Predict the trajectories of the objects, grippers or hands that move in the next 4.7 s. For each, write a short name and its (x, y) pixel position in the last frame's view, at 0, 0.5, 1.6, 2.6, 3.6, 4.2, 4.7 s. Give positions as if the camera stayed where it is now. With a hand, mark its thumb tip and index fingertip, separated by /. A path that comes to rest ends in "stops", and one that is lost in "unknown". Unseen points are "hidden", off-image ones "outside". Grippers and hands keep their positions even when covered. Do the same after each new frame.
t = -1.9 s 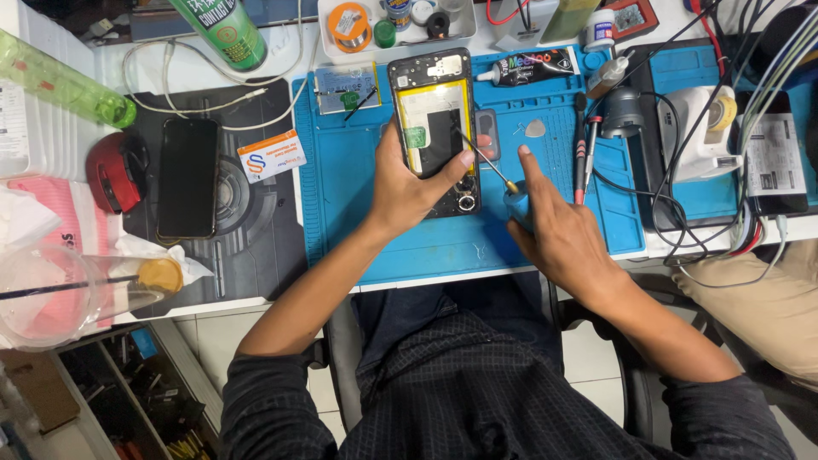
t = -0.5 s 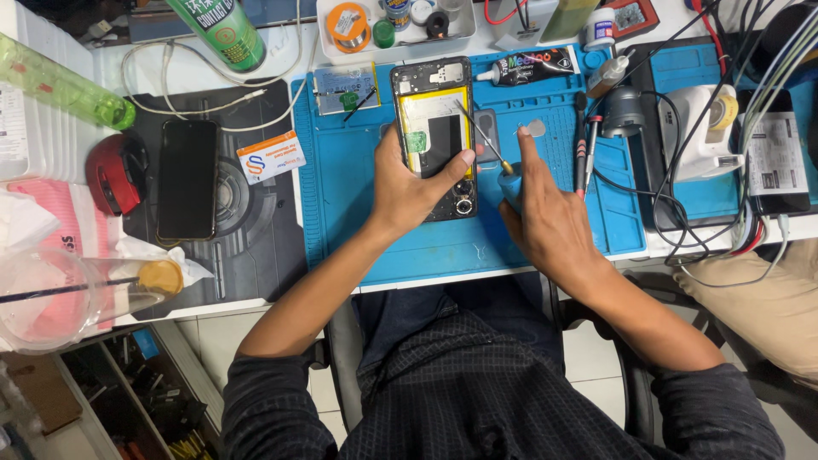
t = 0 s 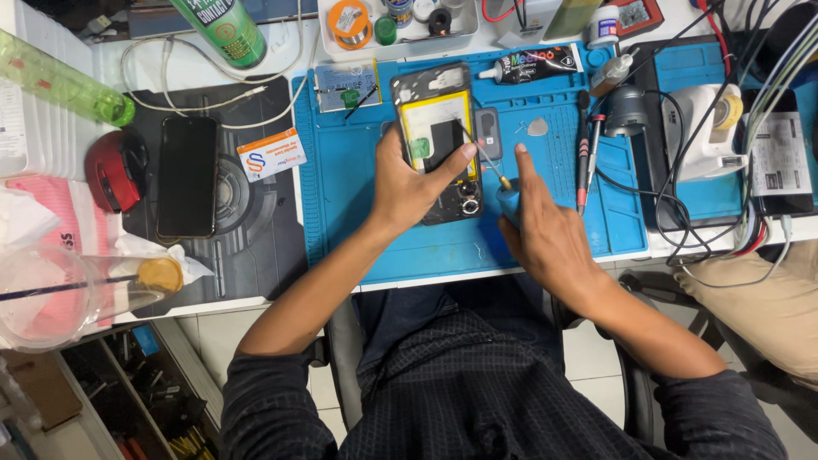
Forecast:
opened phone with yellow-edged battery: (438, 142) (440, 157) (444, 167) (438, 181) (440, 184) stops
left hand: (471, 149)/(457, 123) (474, 155)/(470, 140) (471, 158)/(463, 126) (470, 157)/(462, 139) (471, 156)/(468, 140) (472, 153)/(459, 137) (475, 157)/(461, 140)

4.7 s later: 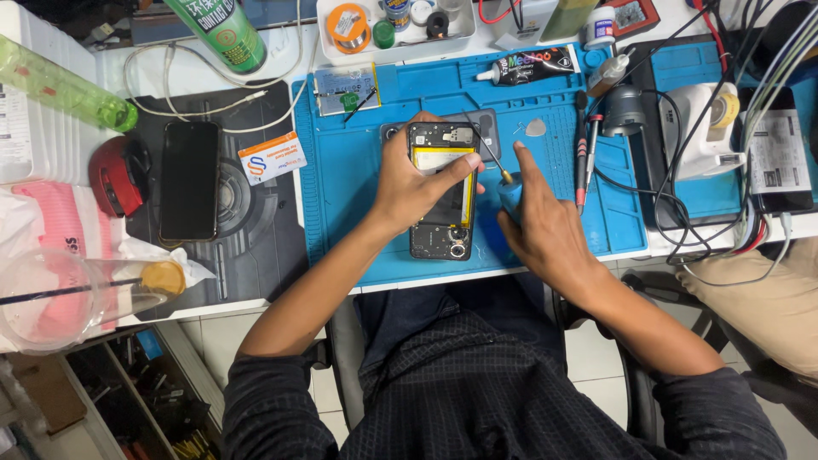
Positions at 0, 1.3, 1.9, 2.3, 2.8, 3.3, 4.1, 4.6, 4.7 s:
opened phone with yellow-edged battery: (442, 189) (441, 188) (440, 181) (439, 178) (439, 179) (441, 186) (432, 194) (431, 201) (431, 201)
blue rotary tool with metal rod: (511, 197) (510, 211) (505, 220) (496, 227) (496, 223) (511, 203) (547, 178) (534, 183) (529, 182)
left hand: (475, 157)/(460, 141) (471, 156)/(458, 141) (468, 149)/(450, 135) (462, 143)/(440, 131) (464, 147)/(440, 135) (473, 154)/(452, 139) (472, 163)/(460, 148) (475, 175)/(466, 162) (476, 175)/(470, 164)
right hand: (503, 217)/(524, 148) (501, 228)/(521, 162) (494, 239)/(517, 166) (482, 248)/(505, 177) (483, 243)/(502, 171) (505, 224)/(518, 150) (544, 197)/(539, 130) (532, 201)/(525, 136) (530, 201)/(524, 137)

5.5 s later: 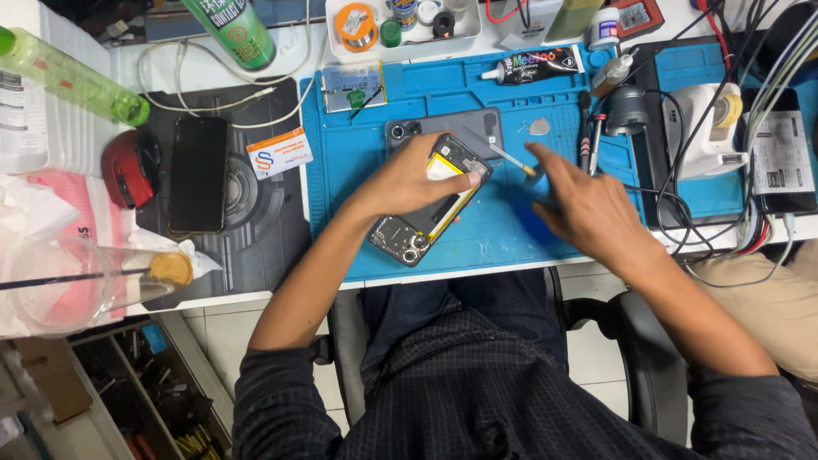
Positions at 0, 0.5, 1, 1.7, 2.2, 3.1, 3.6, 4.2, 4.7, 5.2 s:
opened phone with yellow-edged battery: (431, 199) (433, 204) (439, 206) (444, 214) (456, 222) stops
blue rotary tool with metal rod: (541, 185) (546, 220) (562, 198) (569, 204) (562, 221) (646, 231) (594, 230) (597, 248) (597, 242) (599, 268)
left hand: (477, 182)/(473, 162) (487, 186)/(471, 168) (488, 224)/(488, 167) (486, 240)/(476, 172) (486, 233)/(489, 220) (473, 256)/(478, 194) (487, 242)/(486, 226) (465, 258)/(454, 257) (476, 261)/(479, 245) (463, 288)/(461, 273)
right hand: (538, 208)/(534, 143) (541, 240)/(542, 176) (540, 213)/(553, 157) (550, 234)/(548, 183) (543, 256)/(523, 199) (629, 264)/(606, 218) (582, 266)/(574, 205) (589, 287)/(568, 217) (591, 275)/(576, 214) (594, 305)/(564, 243)

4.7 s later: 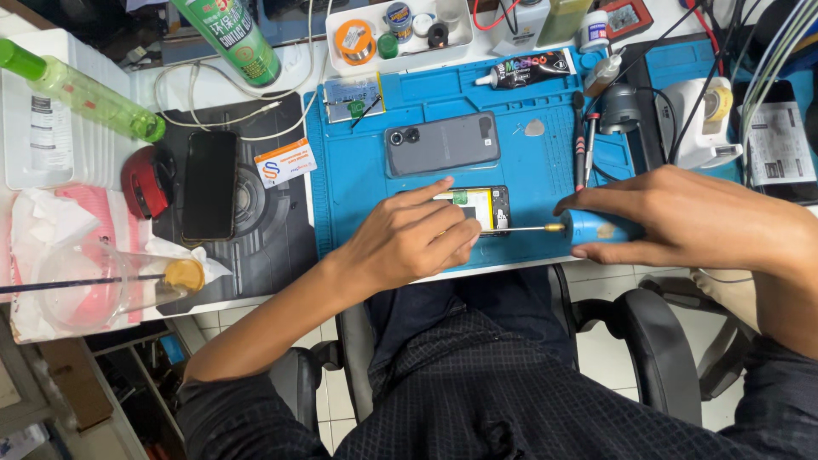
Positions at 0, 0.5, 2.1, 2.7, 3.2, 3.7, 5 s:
blue rotary tool with metal rod: (596, 227) (597, 252) hidden hidden hidden (487, 41) (487, 41)
black smartphone: (210, 185) (210, 185) (210, 185) (217, 181) (221, 177) (207, 152) (216, 181)
left hand: (472, 243)/(473, 226) (460, 269)/(457, 254) (376, 164)/(385, 157) (255, 171)/(195, 152) (257, 176)/(161, 140) (252, 165)/(137, 121) (414, 181)/(409, 106)
right hand: (590, 259)/(575, 203) (592, 288)/(564, 231) unknown

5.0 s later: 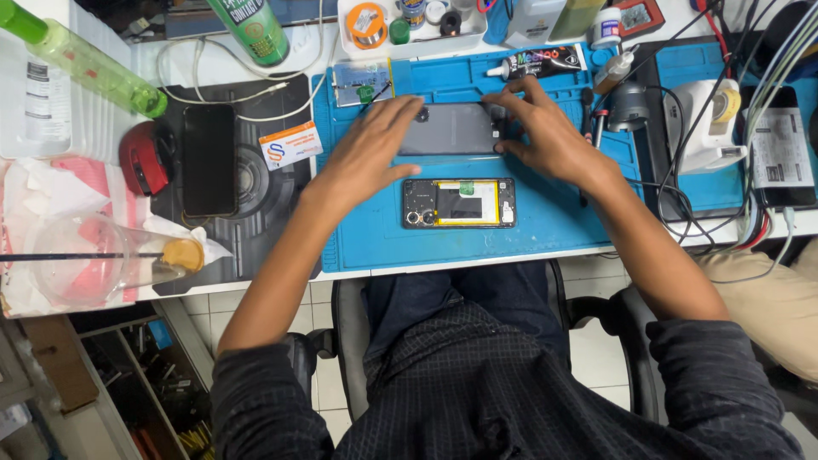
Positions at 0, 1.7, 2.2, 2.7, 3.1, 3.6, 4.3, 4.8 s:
opened phone with yellow-edged battery: (458, 203) (494, 185) (468, 197) (455, 202) (454, 206) (467, 207) (472, 190) (475, 198)
silver precision screwdriver with red cap: (598, 133) (592, 141) (583, 75) (557, 58) (541, 47) (565, 48) (547, 109) (542, 116)
left hand: (412, 171)/(410, 94) (516, 204)/(489, 146) (482, 233)/(453, 163) (449, 240)/(425, 160) (441, 242)/(433, 173) (448, 247)/(439, 185) (481, 229)/(480, 163) (498, 224)/(507, 169)
right hand: (498, 147)/(479, 96) (591, 158)/(600, 148) (587, 79)/(614, 50) unknown

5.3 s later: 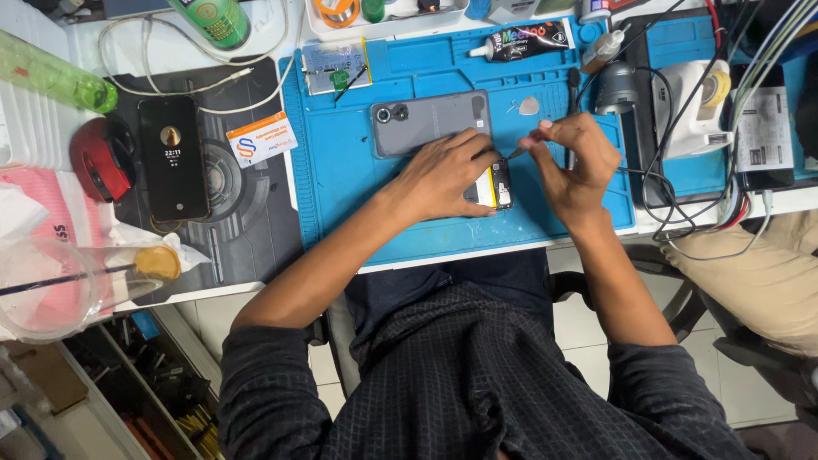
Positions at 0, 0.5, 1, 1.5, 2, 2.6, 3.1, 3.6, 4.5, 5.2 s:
silver precision screwdriver with red cap: (530, 141) (526, 139) (526, 136) (523, 136) (515, 150) stops
left hand: (488, 216)/(495, 160) (489, 216)/(495, 156) (489, 216)/(495, 155) (490, 210)/(493, 155) (490, 192)/(489, 158) (488, 193)/(487, 160) (489, 189)/(487, 159) (491, 186)/(486, 161) (493, 181)/(487, 163) (494, 174)/(487, 162)
right hand: (525, 138)/(543, 127) (521, 128)/(537, 113) (525, 125)/(540, 111) (525, 131)/(535, 116) (516, 144)/(533, 131) (541, 156)/(523, 133) (531, 145)/(525, 118) (529, 149)/(528, 127) (516, 159)/(530, 128) (551, 152)/(526, 127)

